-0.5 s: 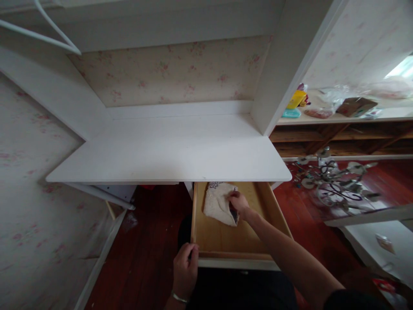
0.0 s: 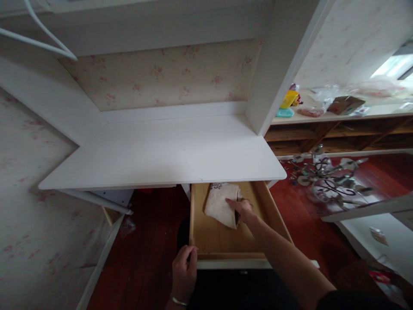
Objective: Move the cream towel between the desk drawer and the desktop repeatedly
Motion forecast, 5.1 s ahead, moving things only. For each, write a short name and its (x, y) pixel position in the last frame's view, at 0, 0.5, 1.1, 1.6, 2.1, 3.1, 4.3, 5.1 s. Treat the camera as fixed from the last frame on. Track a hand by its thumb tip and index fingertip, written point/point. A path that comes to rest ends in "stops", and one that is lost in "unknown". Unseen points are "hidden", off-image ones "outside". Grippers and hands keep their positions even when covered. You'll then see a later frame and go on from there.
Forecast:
cream towel: (222, 204) (219, 204) (229, 215) (256, 201) (251, 222) (215, 222) (192, 247) (290, 224)
left hand: (196, 250)/(199, 254) (195, 251)/(198, 253) (196, 250)/(198, 253) (195, 250)/(198, 253) (196, 251)/(199, 252) (186, 265)/(190, 262) (189, 272)/(179, 260) (193, 271)/(187, 265)
right hand: (227, 200)/(232, 202) (221, 202)/(222, 200) (232, 217)/(228, 221) (255, 202)/(255, 203) (268, 218)/(262, 218) (217, 219)/(211, 219) (208, 264)/(191, 261) (318, 244)/(283, 221)

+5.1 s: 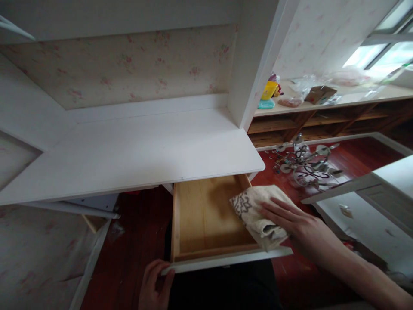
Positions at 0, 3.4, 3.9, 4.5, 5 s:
cream towel: (263, 214) hidden (212, 192) (236, 181) (186, 188)
wooden drawer with white front: (218, 220) (207, 183) stops
left hand: (172, 273)/(167, 267) (166, 175)/(164, 166) stops

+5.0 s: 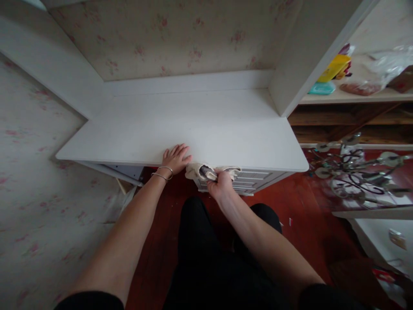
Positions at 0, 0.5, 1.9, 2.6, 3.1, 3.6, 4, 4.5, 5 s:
cream towel: (208, 174) (205, 178) (246, 137) (209, 139) stops
right hand: (210, 168)/(210, 160) (208, 174)/(209, 170) (249, 134)/(254, 127) (226, 158)/(227, 155) (285, 156)/(286, 151) (291, 156)/(291, 150) stops

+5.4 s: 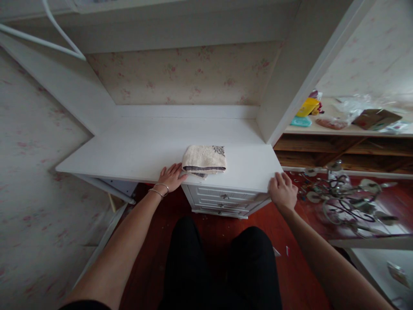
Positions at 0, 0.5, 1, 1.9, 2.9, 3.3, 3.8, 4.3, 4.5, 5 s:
cream towel: (204, 160) (204, 160) (204, 160) (204, 160) (205, 159) (205, 162) (206, 174) (208, 184) (216, 203) (211, 198)
wooden drawer with white front: (225, 193) (225, 193) (225, 193) (230, 201) (229, 222) (229, 228) stops
left hand: (186, 175)/(184, 167) (186, 175)/(184, 167) (186, 175)/(184, 167) (185, 176)/(183, 165) (200, 170)/(209, 160) (204, 169)/(207, 166) (207, 192)/(213, 176) (208, 195)/(221, 186) (216, 216)/(227, 208) (209, 206)/(220, 198)
right hand: (274, 179)/(275, 173) (274, 179)/(274, 173) (242, 208)/(239, 206) (224, 215)/(222, 219) (228, 262)/(225, 274) (229, 278)/(224, 288) (228, 280)/(224, 288) (227, 280)/(223, 288) (227, 281)/(221, 282) (229, 282)/(222, 282)

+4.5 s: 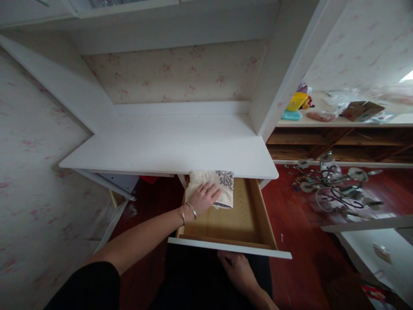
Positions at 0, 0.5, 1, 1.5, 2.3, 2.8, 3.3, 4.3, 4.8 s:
cream towel: (210, 189) (206, 187) (209, 186) (232, 187) (236, 203) (206, 191) (208, 204) (238, 230) (209, 225)
left hand: (210, 200)/(220, 192) (205, 194)/(215, 186) (208, 194)/(217, 184) (234, 198)/(242, 186) (236, 216)/(248, 205) (204, 203)/(216, 191) (208, 218)/(220, 205) (239, 243)/(241, 238) (208, 234)/(214, 229)
right hand: (220, 253)/(215, 256) (221, 254)/(216, 255) (222, 258)/(217, 263) (225, 267)/(216, 259) (225, 264)/(219, 266) (225, 264)/(218, 263) stops

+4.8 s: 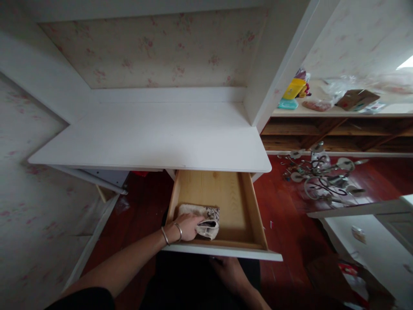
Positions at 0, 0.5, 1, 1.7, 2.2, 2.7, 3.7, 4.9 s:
cream towel: (199, 221) (191, 214) (183, 207) (185, 182) (189, 178) (204, 193) (247, 233) (178, 190)

